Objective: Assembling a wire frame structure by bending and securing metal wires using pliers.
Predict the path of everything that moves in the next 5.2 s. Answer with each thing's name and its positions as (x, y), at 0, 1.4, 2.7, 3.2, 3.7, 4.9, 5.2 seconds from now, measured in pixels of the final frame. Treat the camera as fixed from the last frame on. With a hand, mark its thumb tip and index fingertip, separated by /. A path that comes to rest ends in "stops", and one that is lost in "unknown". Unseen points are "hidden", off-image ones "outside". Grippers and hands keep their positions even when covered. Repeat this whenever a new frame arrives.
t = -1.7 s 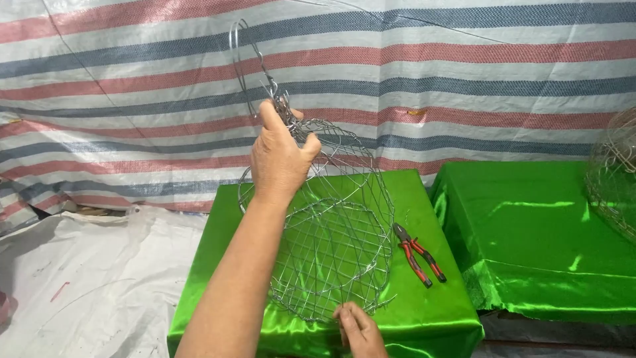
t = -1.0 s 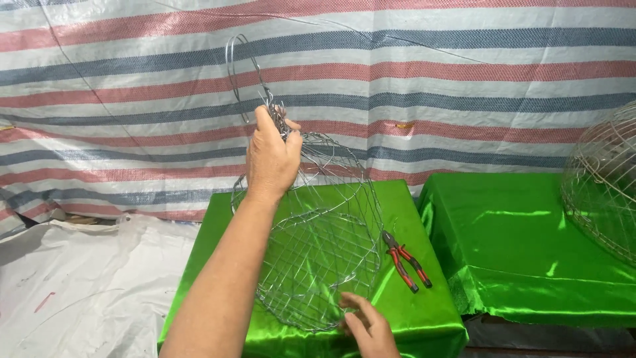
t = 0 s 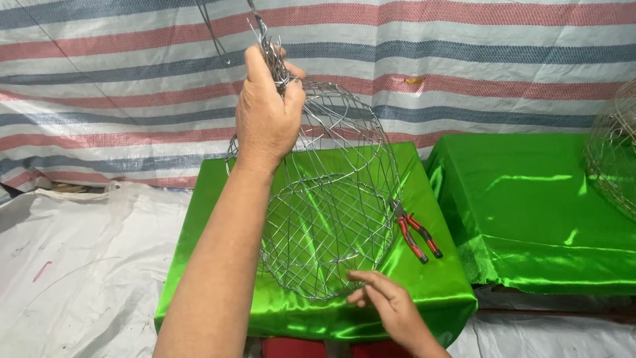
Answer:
left hand: (287, 83)/(280, 62) (281, 76)/(276, 55) (330, 100)/(260, 62) (315, 115)/(257, 76) (312, 112)/(261, 74) (314, 119)/(262, 81) (315, 126)/(261, 86)
right hand: (366, 289)/(350, 276) (346, 274)/(342, 255) (330, 292)/(326, 267) (321, 307)/(322, 279) (372, 272)/(373, 257) (344, 302)/(345, 269) (340, 310)/(351, 301)

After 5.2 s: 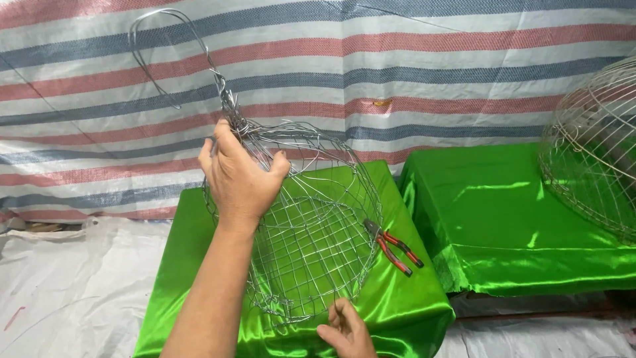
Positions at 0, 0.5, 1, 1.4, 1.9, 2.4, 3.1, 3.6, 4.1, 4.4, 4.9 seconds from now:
silver wire birdcage frame with hook: (294, 217) (298, 215) (287, 221) (287, 221) (279, 214) (279, 218) (278, 217) (261, 216) (260, 224) stops
left hand: (280, 155)/(225, 123) (245, 132)/(216, 121) (237, 139)/(230, 114) (235, 140)/(227, 113) (360, 253)/(355, 260) (351, 271)/(334, 277) (340, 274)/(327, 285) (300, 262)/(292, 270) (346, 283)/(335, 250) (345, 282)/(336, 243) (357, 268)/(357, 242)
right hand: (320, 331)/(330, 321) (351, 296)/(352, 272) (298, 336)/(300, 316) (305, 348)/(304, 314) (345, 307)/(339, 291) (338, 323)/(337, 318) (328, 329)/(338, 325) (329, 298)/(322, 278) (310, 327)/(306, 300) (312, 338)/(306, 312) (333, 309)/(328, 304)

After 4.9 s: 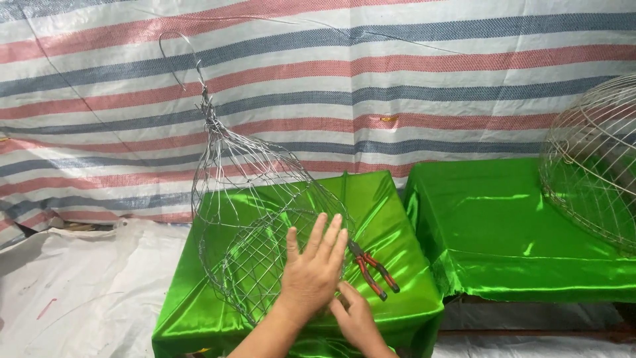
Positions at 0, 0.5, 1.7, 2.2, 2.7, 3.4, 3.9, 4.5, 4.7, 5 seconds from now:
silver wire birdcage frame with hook: (266, 221) (263, 217) (262, 223) (316, 218) (326, 219) (270, 226) (255, 231) (245, 225) (234, 228) (234, 221)
left hand: (347, 255)/(347, 232) (342, 262)/(338, 226) (352, 268)/(347, 237) (331, 253)/(331, 231) (333, 262)/(339, 230) (343, 321)/(336, 290) (208, 308)/(198, 299) (223, 267)/(190, 242) (220, 272)/(187, 242) (221, 277)/(192, 245)
right hand: (328, 299)/(324, 294) (323, 314)/(324, 313) (339, 287)/(339, 283) (335, 285)/(335, 273) (333, 288)/(330, 283) (353, 307)/(350, 293) (199, 133)/(248, 85) (201, 105)/(208, 91) (205, 106)/(209, 87) (202, 110)/(210, 93)

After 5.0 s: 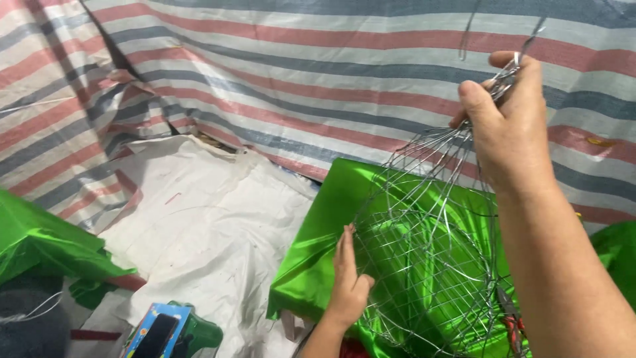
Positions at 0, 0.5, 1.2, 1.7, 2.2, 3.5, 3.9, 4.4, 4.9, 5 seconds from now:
silver wire birdcage frame with hook: (429, 234) (435, 239) (447, 237) (445, 226) (447, 235) (453, 225) (462, 228) (462, 229) (468, 232) (469, 233)
left hand: (369, 275)/(347, 226) (374, 282)/(346, 229) (376, 259)/(358, 217) (416, 280)/(366, 250) outside/(398, 311) (408, 326)/(384, 292) (402, 303)/(401, 289) (444, 318)/(443, 302) (434, 305)/(448, 313) (433, 308)/(448, 319)
right hand: (469, 85)/(490, 63) (472, 94)/(489, 72) outside (495, 351)/(525, 316) (571, 304)/(555, 281) (531, 307)/(547, 281) (517, 348)/(513, 330) (543, 277)/(596, 223) (479, 97)/(496, 80) (482, 107)/(476, 101)

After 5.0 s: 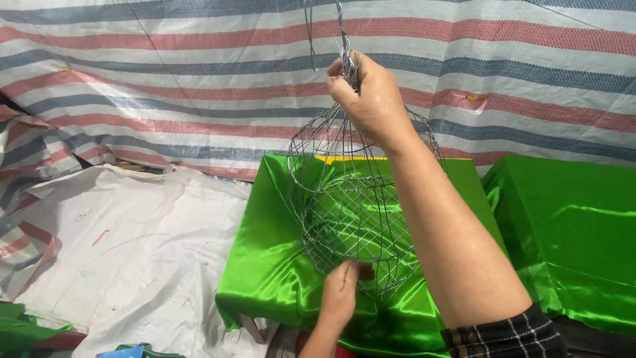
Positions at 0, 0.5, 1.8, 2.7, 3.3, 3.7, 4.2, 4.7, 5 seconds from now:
silver wire birdcage frame with hook: (362, 189) (357, 194) (365, 210) (364, 199) stops
left hand: (356, 264)/(372, 269) (347, 275)/(356, 290) (344, 271)/(351, 290) (352, 294)/(342, 293) (362, 298)/(360, 287) (362, 282)/(360, 300) (356, 280)/(355, 286) (380, 299)/(381, 291) (377, 301)/(379, 310)
right hand: (333, 79)/(331, 75) (330, 94)/(327, 99) (340, 77)/(340, 78) (343, 79)/(347, 82) (344, 84)/(345, 81) (340, 85)/(341, 75) (344, 85)/(344, 73) (348, 84)/(349, 80) (342, 87)/(343, 73)

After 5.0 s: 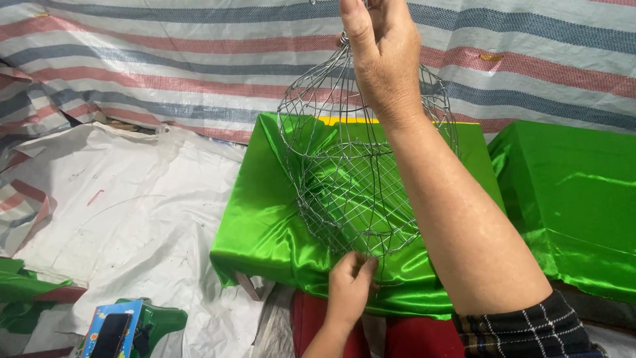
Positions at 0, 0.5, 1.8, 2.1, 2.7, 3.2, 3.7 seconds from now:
left hand: (373, 260)/(374, 268) (357, 279)/(362, 277) (368, 319)/(366, 316) (368, 319)/(360, 298) (352, 281)/(348, 260) (354, 229)/(357, 245) (351, 227)/(353, 244)
right hand: outside outside/(359, 34) (403, 337)/(396, 327) (400, 318)/(398, 312) (402, 264)/(396, 240) (383, 247)/(375, 259) (382, 252)/(380, 267)

